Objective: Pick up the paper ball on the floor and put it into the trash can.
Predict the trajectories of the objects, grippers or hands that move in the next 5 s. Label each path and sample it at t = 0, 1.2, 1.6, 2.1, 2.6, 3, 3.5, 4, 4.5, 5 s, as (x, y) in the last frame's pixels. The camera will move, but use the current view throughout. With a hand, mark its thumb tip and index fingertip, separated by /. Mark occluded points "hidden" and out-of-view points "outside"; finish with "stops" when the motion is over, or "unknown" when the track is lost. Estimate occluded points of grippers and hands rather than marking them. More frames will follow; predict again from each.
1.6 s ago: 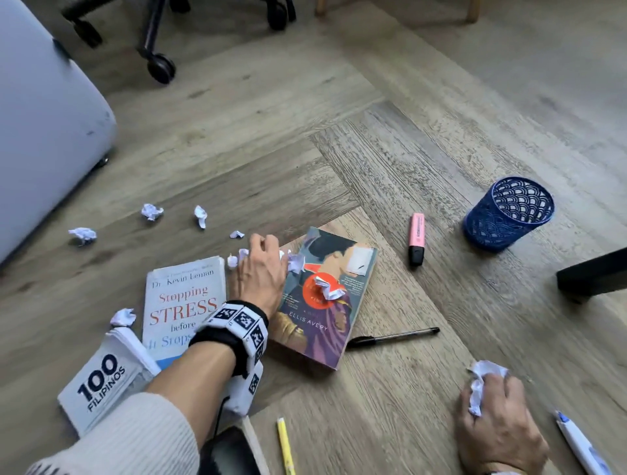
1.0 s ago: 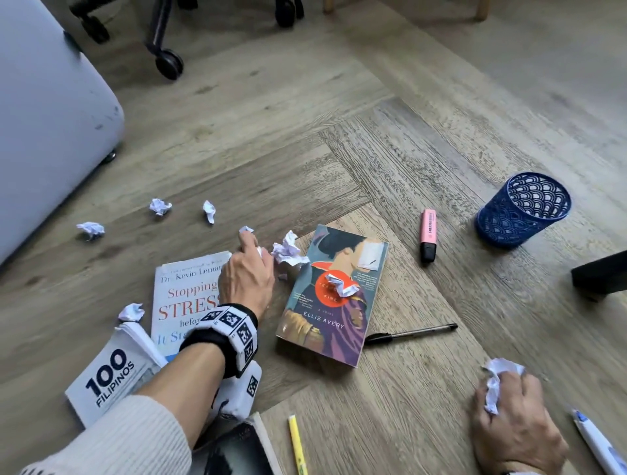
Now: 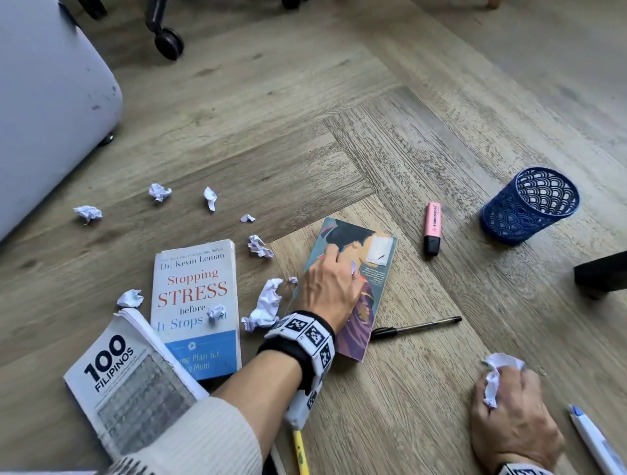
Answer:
large crumpled white paper: (498, 372) (497, 375) (470, 381) outside hidden hidden hidden hidden hidden hidden
crumpled white paper ball: (260, 247) (244, 287) (101, 363) outside hidden hidden hidden hidden hidden hidden
long crumpled white paper: (265, 306) (234, 351) (93, 448) outside hidden hidden hidden hidden hidden hidden
left hand: (355, 271)/(345, 275) (248, 280)/(238, 294) (119, 346)/(107, 365) outside unknown
right hand: (478, 381)/(488, 374) (484, 387)/(492, 381) (466, 383)/(470, 388) outside unknown

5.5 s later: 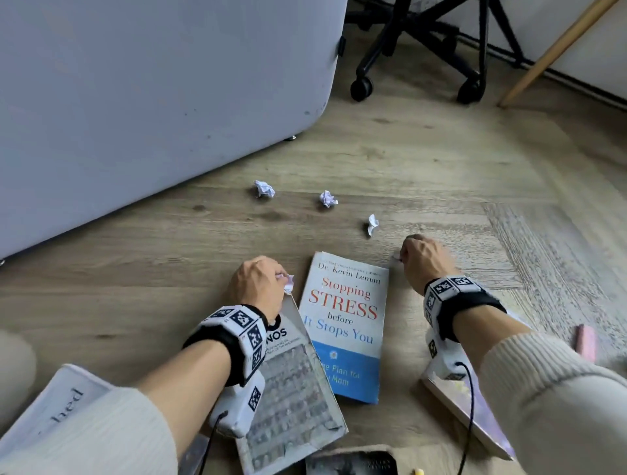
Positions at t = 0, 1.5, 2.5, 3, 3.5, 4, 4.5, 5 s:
small white paper scrap: (398, 257) hidden (303, 218) (303, 218) (303, 218) hidden hidden hidden
crumpled white paper ball: (287, 283) (238, 282) (237, 279) (237, 278) (232, 285) (234, 283) hidden hidden
left hand: (285, 272)/(287, 275) (263, 284)/(235, 269) (262, 282)/(232, 267) (255, 276)/(230, 267) (249, 282)/(226, 272) (245, 278)/(225, 271) (161, 289)/(155, 302) unknown
right hand: (409, 255)/(405, 259) (316, 199)/(323, 197) (361, 209)/(366, 215) (375, 240)/(380, 252) (338, 223)/(351, 214) (339, 222)/(347, 231) (311, 288)/(312, 302) unknown

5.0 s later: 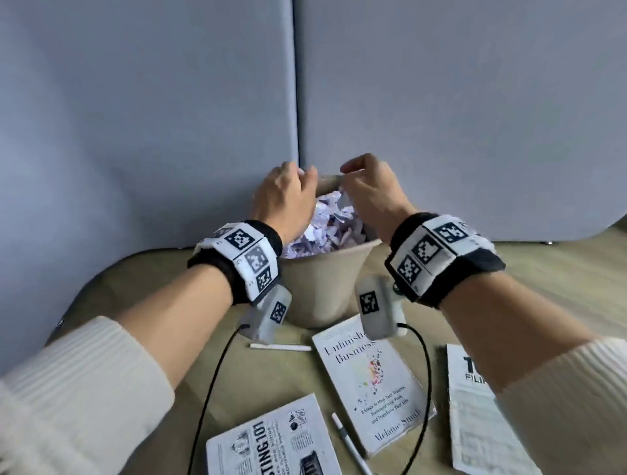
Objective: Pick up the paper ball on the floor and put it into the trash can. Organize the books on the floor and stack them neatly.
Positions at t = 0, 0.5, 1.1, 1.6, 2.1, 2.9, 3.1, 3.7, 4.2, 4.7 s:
colorful Ellis Avery book: outside outside outside outside outside outside outside outside (514, 449) (481, 472)
Stopping Stress book: (571, 415) (571, 415) (571, 415) (571, 415) (567, 415) outside outside outside (548, 359) (477, 369)
left hand: (308, 167)/(300, 180) (399, 200)/(401, 202) outside outside/(626, 458) (582, 467)/(540, 388) outside outside (565, 464)/(576, 427) (362, 374)/(349, 338) (368, 349)/(331, 341)
right hand: (345, 174)/(339, 171) (441, 211)/(423, 228) outside outside outside outside outside outside (529, 448)/(536, 418) (501, 446)/(493, 435)

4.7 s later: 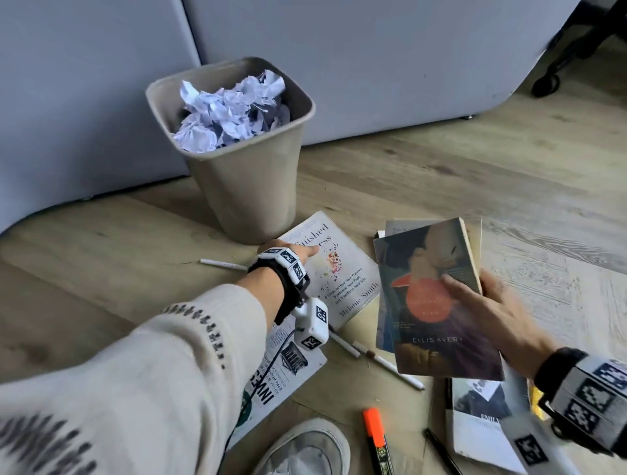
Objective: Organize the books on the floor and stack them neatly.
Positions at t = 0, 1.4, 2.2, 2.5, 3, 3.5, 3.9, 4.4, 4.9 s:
flattened crumpled white paper: hidden (357, 252) (357, 252) (357, 252) (373, 246) (393, 239) (249, 111) hidden hidden
colorful Ellis Avery book: (434, 299) outside outside outside outside stops
Stopping Stress book: (421, 227) outside outside hidden hidden hidden hidden hidden hidden
Unfinished Business book: (330, 266) outside outside hidden hidden hidden hidden hidden hidden
100 Filipinos book: (380, 238) (380, 238) (380, 238) (380, 238) (380, 238) (380, 238) (380, 238) (380, 238) (424, 279)
left hand: (324, 244)/(288, 250) outside/(621, 280) outside outside/(610, 411) (384, 252)/(384, 239) (395, 241)/(392, 236) (263, 118)/(240, 130) (337, 220)/(320, 220) (263, 259)/(262, 257)
right hand: (447, 277)/(440, 273) outside/(626, 320) outside outside (601, 352)/outside (395, 303)/(402, 290) (367, 296)/(370, 276) (392, 281)/(401, 257) (416, 296)/(474, 282)

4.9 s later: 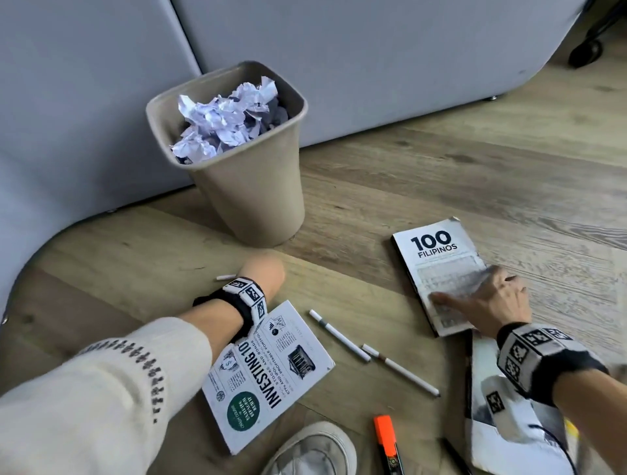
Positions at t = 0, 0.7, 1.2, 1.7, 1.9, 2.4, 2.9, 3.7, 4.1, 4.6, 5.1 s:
100 Filipinos book: (446, 276) (565, 238) outside outside outside outside stops
Wuthering Heights book: (509, 411) (509, 411) (509, 411) (509, 411) (509, 411) (509, 411) (508, 405) outside outside outside outside
Investing 101 book: (265, 375) (265, 375) (265, 375) (265, 375) (265, 375) (265, 375) (265, 376) (542, 312) outside outside outside
plain white pen: (226, 277) (424, 354) (467, 332) stops
left hand: (271, 262)/(271, 259) (446, 297)/(434, 287) outside outside outside (434, 303)/(409, 299) (312, 368)/(277, 310) (612, 249)/(545, 239) (622, 296)/outside outside outside
right hand: (430, 297)/(497, 281) (585, 244)/(601, 250) outside outside outside (513, 384)/(581, 378) (470, 370)/(519, 386) outside outside outside outside

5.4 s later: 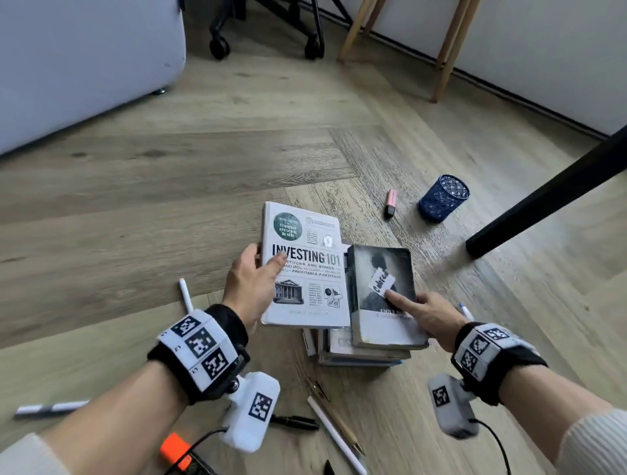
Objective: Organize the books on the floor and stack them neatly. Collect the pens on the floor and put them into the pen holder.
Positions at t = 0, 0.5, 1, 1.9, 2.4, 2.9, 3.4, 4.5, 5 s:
Wuthering Heights book: (385, 296) (399, 270) (381, 287) stops
Investing 101 book: (305, 266) (354, 286) (337, 295) stops
blue mesh pen holder: (443, 198) (443, 198) (443, 198) (421, 198) (353, 171) (331, 220) (311, 257) (284, 247) (284, 249)
white pen with blue tip: (465, 311) (465, 311) (465, 311) (465, 311) (465, 311) (465, 311) (459, 313) (286, 240) (285, 241)
black ballpoint pen: (386, 250) (386, 250) (386, 250) (386, 250) hidden hidden hidden (371, 232) (385, 199)
left hand: (285, 250)/(282, 249) (342, 277)/(330, 280) (355, 261)/(331, 269) (299, 273)/(263, 226) (336, 229)/(307, 189) (346, 257)/(313, 210) (317, 294)/(301, 236) (299, 274)/(274, 239) (303, 271)/(272, 241)
right hand: (388, 293)/(397, 309) (407, 265)/(403, 277) (419, 255)/(397, 277) (422, 194)/(432, 202) (363, 183)/(369, 191) (441, 210)/(442, 205) (462, 327)/(471, 329) (385, 249)/(388, 247) (381, 209)/(402, 215)

